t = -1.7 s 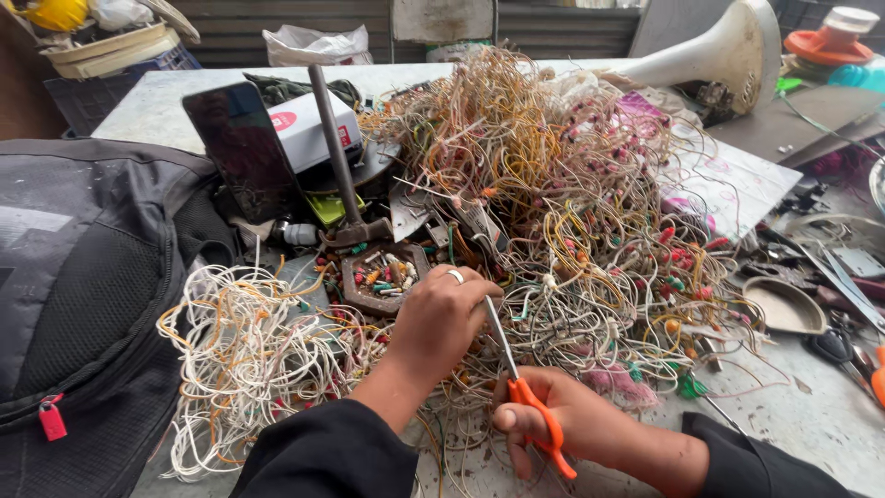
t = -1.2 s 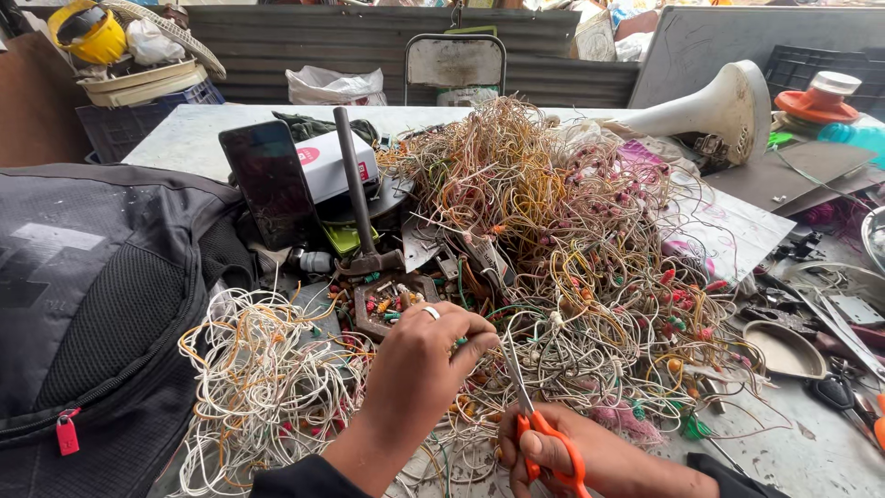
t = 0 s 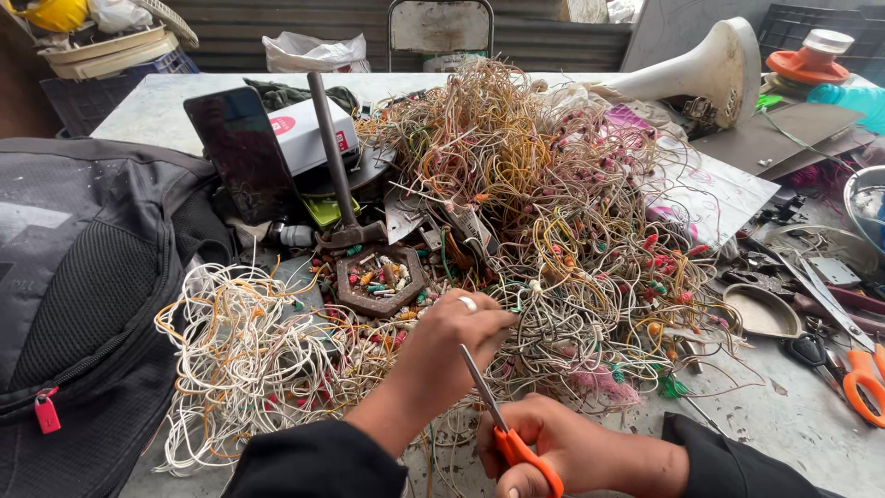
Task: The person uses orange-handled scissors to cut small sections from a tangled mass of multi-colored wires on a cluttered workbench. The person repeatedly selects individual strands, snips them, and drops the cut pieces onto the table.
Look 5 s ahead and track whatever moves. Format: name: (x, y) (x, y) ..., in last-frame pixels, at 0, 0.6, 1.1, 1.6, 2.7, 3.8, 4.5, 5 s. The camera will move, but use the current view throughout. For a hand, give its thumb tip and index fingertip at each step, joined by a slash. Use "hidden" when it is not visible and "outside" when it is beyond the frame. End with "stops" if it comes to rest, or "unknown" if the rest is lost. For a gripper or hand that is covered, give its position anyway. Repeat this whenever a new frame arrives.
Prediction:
orange-handled scissors: (502, 429) (506, 397) (512, 389) (514, 384) (514, 392) (510, 392) (495, 440) (494, 475)
tangled string-light wires: (560, 318) (539, 317) (547, 323) (552, 323) (560, 324) (566, 321) (556, 324) (562, 319)
small white bulb socket: hidden (471, 299) (481, 325) (485, 333) (475, 303) (495, 344) hidden hidden
left hand: (500, 332)/(509, 322) (463, 306)/(465, 291) (475, 333)/(476, 318) (483, 340)/(481, 326) (466, 310)/(468, 297) (489, 357)/(482, 336) (443, 296)/(447, 269) (493, 341)/(521, 324)
right hand: (513, 496)/(507, 470) (518, 433)/(497, 444) (520, 414)/(496, 429) (504, 422)/(506, 425) (538, 430)/(491, 442) (511, 442)/(479, 415) (489, 496)/(491, 474) outside

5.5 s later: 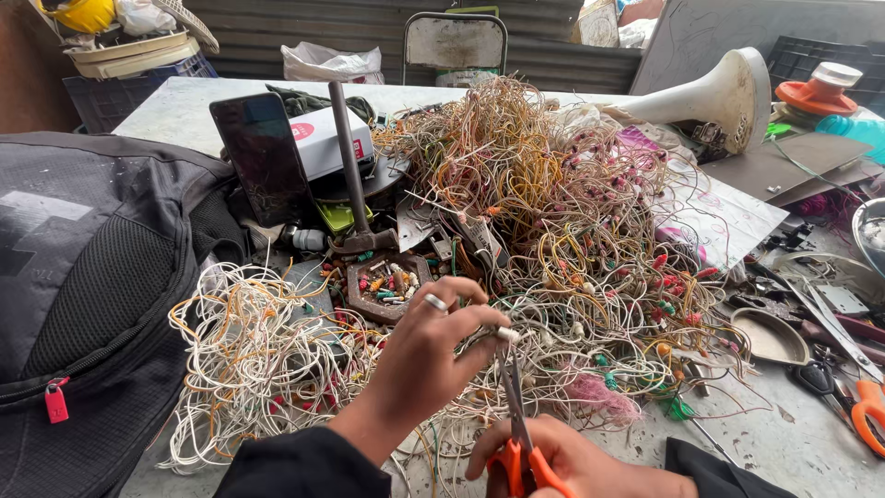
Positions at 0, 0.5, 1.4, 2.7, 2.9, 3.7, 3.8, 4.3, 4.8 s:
orange-handled scissors: (519, 434) (517, 421) (497, 473) (501, 430) (499, 422) (522, 400) (525, 397) (525, 393) (529, 387)
tangled string-light wires: (570, 335) (565, 340) (551, 334) (550, 335) (553, 334) (566, 331) stops
small white bulb socket: hidden hidden hidden (454, 305) hidden hidden hidden (513, 354) (512, 352)
left hand: (502, 345)/(499, 322) (466, 322)/(473, 307) (497, 382)/(519, 362) (455, 314)/(459, 291) (460, 313)/(459, 300) (503, 363)/(510, 342) (500, 364)/(509, 341) (503, 362)/(508, 346) (498, 357)/(505, 346)
right hand: (533, 492)/(479, 476) (534, 480)/(477, 465) outside (522, 469)/(459, 479) (529, 460)/(456, 465) (559, 426)/(454, 431) (559, 436)/(456, 427) (547, 432)/(462, 398) (560, 426)/(460, 389)

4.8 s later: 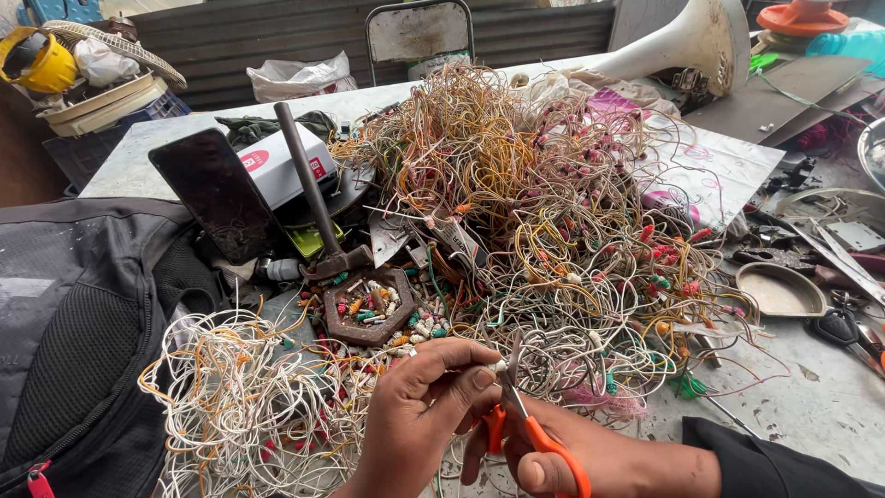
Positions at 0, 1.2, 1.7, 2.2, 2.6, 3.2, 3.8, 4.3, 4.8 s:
orange-handled scissors: (516, 407) hidden outside (499, 444) (501, 426) (513, 407) (506, 419) (504, 423) (502, 427)
small white bulb socket: hidden hidden hidden (438, 326) (466, 349) (486, 356) (459, 339) hidden hidden
left hand: (483, 374)/(490, 361) (496, 401)/(549, 377) (511, 389)/(522, 364) (436, 332)/(439, 316) (464, 361)/(463, 345) (480, 372)/(478, 354) (453, 349)/(451, 336) (484, 362)/(523, 330) (496, 372)/(503, 359)

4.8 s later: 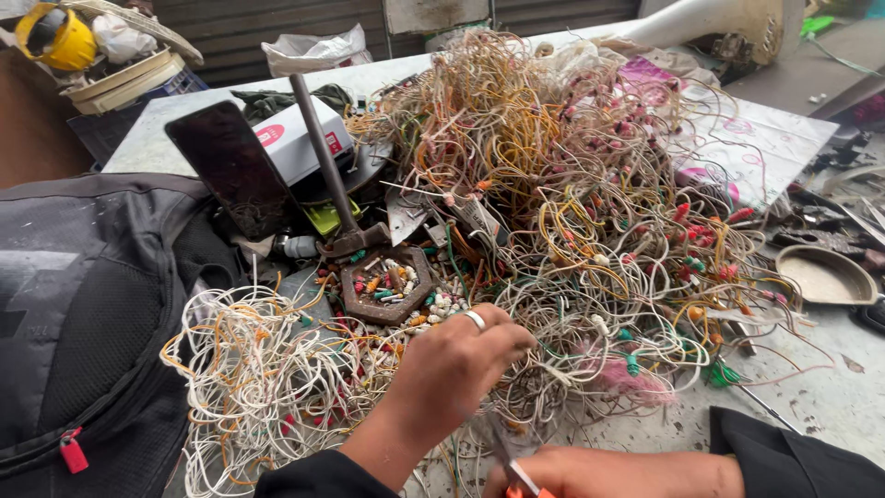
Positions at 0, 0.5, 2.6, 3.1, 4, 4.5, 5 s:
orange-handled scissors: (525, 409) (523, 414) (519, 471) (538, 406) (539, 390) (531, 464) (525, 495)
tangled string-light wires: (578, 325) (569, 319) (597, 316) (578, 325) (580, 319) (568, 321) (555, 321)
small white bulb socket: hidden hidden (593, 336) (488, 314) (511, 339) hidden hidden
left hand: (519, 354)/(526, 341) (482, 328)/(485, 311) (581, 336)/(581, 323) (483, 325)/(483, 306) (505, 354)/(503, 331) (479, 321)/(460, 277) (431, 299)/(445, 279)

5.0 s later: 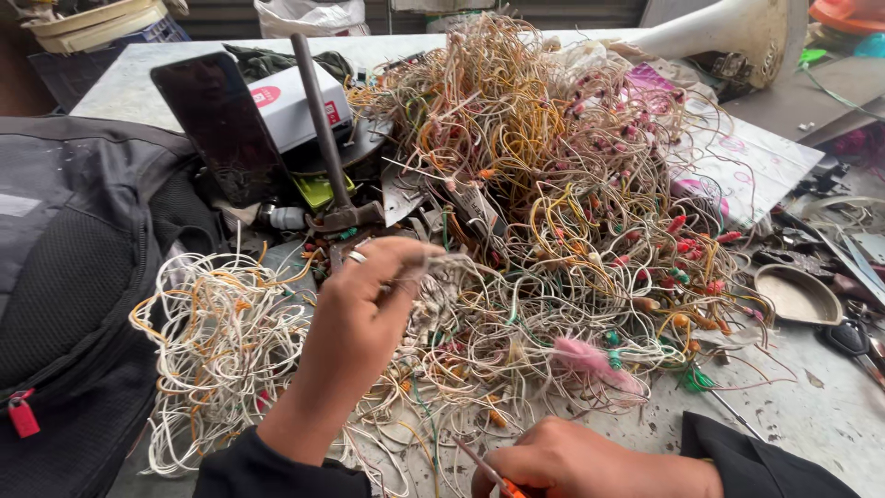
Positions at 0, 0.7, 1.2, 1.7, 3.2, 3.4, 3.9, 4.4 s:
orange-handled scissors: (498, 480) (495, 483) outside (497, 448) (510, 406) (505, 412) (490, 436) hidden
tangled string-light wires: (546, 311) (538, 325) (578, 298) (588, 312) (568, 312) (569, 311) (578, 314) (578, 314)
small green bulb socket: hidden hidden hidden hidden (485, 360) (480, 357) (439, 323) hidden
left hand: (423, 278)/(439, 260) (418, 290)/(438, 268) (522, 343)/(553, 317) (597, 381)/(610, 362) (485, 377)/(485, 357) (481, 375)/(479, 357) (443, 334)/(444, 319) (544, 352)/(564, 337)
right hand: outside/(492, 494) outside/(484, 489) outside/(535, 495) outside (505, 462)/(495, 449) (493, 465)/(502, 456) (496, 479)/(504, 473) (516, 493)/(537, 475)

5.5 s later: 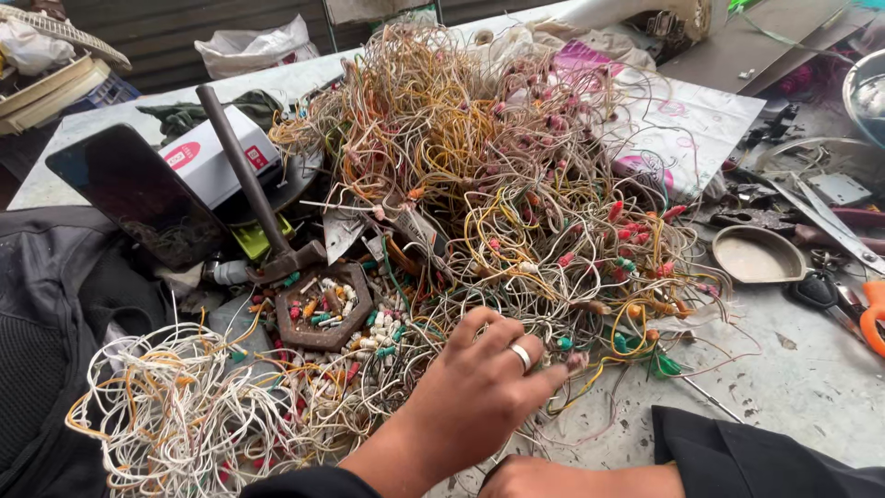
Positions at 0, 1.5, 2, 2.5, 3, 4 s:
tangled string-light wires: (532, 311) (496, 357) (506, 357) (504, 357) (508, 355) (510, 351)
small green bulb socket: hidden (420, 350) (417, 353) (402, 347) (399, 341) (446, 384)
left hand: (535, 384)/(563, 366) (413, 369)/(426, 326) (409, 365)/(411, 314) (398, 357)/(399, 314) (396, 353)/(407, 328) (441, 400)/(449, 377)

